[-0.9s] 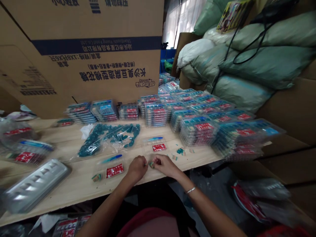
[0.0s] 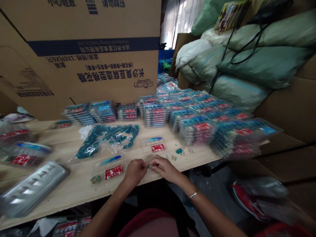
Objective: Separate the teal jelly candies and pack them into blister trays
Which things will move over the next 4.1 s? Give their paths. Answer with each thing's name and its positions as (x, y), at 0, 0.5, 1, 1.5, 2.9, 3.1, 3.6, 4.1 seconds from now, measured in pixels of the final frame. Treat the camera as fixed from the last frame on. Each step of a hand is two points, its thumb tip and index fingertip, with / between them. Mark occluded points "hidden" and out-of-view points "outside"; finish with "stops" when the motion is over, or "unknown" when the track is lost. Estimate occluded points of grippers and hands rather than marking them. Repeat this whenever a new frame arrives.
small tan and green packets: (149, 167) (152, 167) (152, 168) (151, 167) (145, 172) (145, 171) (148, 169) (149, 170)
left hand: (144, 169)/(147, 170) (147, 170)/(152, 170) (149, 171)/(149, 168) (150, 169)/(150, 170) (146, 174)/(146, 167) (146, 174)/(146, 167) (148, 173)/(148, 169) (150, 170)/(147, 170)
right hand: (152, 168)/(151, 169) (154, 168)/(151, 168) (154, 170)/(149, 170) (154, 169)/(150, 169) (147, 173)/(147, 175) (148, 171)/(147, 174) (151, 170)/(147, 169) (152, 171)/(146, 167)

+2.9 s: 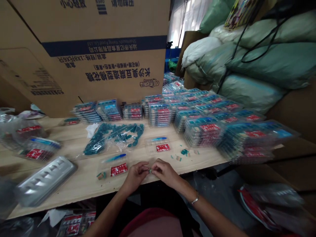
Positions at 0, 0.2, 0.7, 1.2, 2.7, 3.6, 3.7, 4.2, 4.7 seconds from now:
small tan and green packets: (150, 170) (150, 169) (152, 167) (154, 168) (152, 168) (150, 148) (150, 147) (151, 150) (152, 150)
small tan and green packets: (102, 176) (102, 176) (102, 176) (102, 176) (102, 176) (102, 176) (102, 176) (102, 176) (110, 182)
blister tray with red card and blue stick: (115, 166) (115, 166) (115, 166) (115, 166) (115, 166) (115, 166) (115, 166) (115, 166) (120, 170)
left hand: (151, 172)/(150, 165) (151, 172)/(151, 165) (153, 171)/(153, 168) (155, 169)/(152, 168) (153, 170)/(154, 164) (147, 153)/(151, 142) (147, 152)/(151, 143) (140, 159)/(140, 151) (109, 180)/(108, 181)
right hand: (152, 171)/(152, 173) (153, 170)/(152, 172) (155, 168)/(152, 167) (157, 169)/(150, 165) (156, 170)/(151, 161) (152, 148)/(149, 148) (153, 149)/(149, 149) (154, 149)/(153, 153) (126, 181)/(128, 181)

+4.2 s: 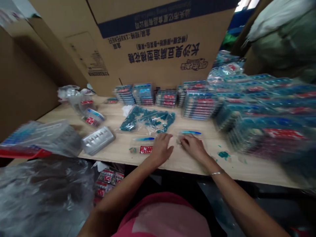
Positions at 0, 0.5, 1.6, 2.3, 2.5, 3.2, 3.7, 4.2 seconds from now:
small tan and green packets: (133, 150) (138, 157) (144, 149) (185, 154) (187, 157) (189, 156) (187, 156) (186, 155)
blister tray with red card and blue stick: (143, 145) (147, 150) (156, 145) (153, 147) stops
left hand: (167, 146)/(169, 138) (137, 155)/(136, 155) (143, 148)/(141, 147) (139, 145)/(139, 141) (141, 139)/(141, 139) (174, 157)/(176, 160) (174, 157)/(177, 159) (180, 156)/(184, 155)
right hand: (183, 140)/(182, 144) (152, 161)/(153, 161) (147, 161)/(146, 155) (183, 155)/(182, 154) (193, 163)/(187, 155) (192, 155)/(189, 152) (190, 157)/(187, 158) (189, 158)/(189, 158)

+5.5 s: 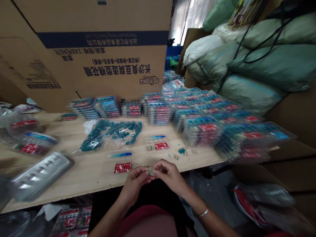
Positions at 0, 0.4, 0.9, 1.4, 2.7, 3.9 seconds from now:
small tan and green packets: (151, 171) (144, 186) (144, 177) (155, 171) (115, 177) (110, 179)
blister tray with red card and blue stick: (119, 163) (119, 163) (119, 163) (119, 163) (129, 167) (127, 168)
left hand: (152, 172)/(151, 172) (148, 186)/(146, 187) (146, 176)/(143, 177) (153, 173)/(149, 172) (116, 178)/(118, 173) (56, 177)/(51, 175)
right hand: (153, 171)/(154, 172) (147, 178)/(146, 181) (146, 177)/(148, 178) (166, 162)/(164, 164) (128, 173)/(126, 174) (134, 178)/(133, 180)

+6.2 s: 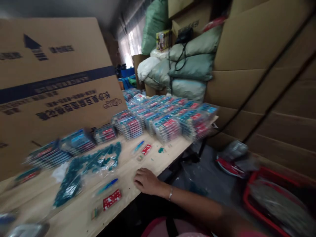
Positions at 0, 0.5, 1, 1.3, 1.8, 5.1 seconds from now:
blister tray with red card and blue stick: (108, 196) (108, 196) (108, 196) (104, 198) (81, 216) (85, 211)
empty clear blister tray: hidden hidden (98, 190) (135, 186) (125, 190) (126, 185)
right hand: (135, 183)/(136, 185) (134, 171)/(133, 167) (111, 214)/(103, 198) (141, 179)/(139, 172) (133, 178)/(132, 181) (96, 162)/(97, 159)

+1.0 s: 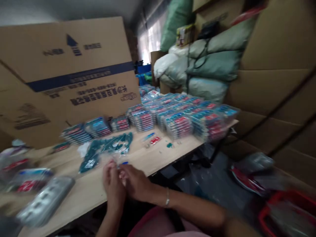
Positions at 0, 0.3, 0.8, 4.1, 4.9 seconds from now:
blister tray with red card and blue stick: (123, 167) (115, 174) (96, 183) (99, 180) (99, 180)
empty clear blister tray: (112, 165) (141, 171) (132, 173) (133, 168) (133, 168)
left hand: (114, 166)/(118, 164) (124, 177)/(122, 172) (116, 184)/(109, 177) (98, 155)/(92, 154) (99, 156)/(93, 154)
right hand: (120, 184)/(115, 171) (147, 166)/(145, 160) (139, 164)/(138, 166) (109, 146)/(110, 144) (113, 148)/(113, 148)

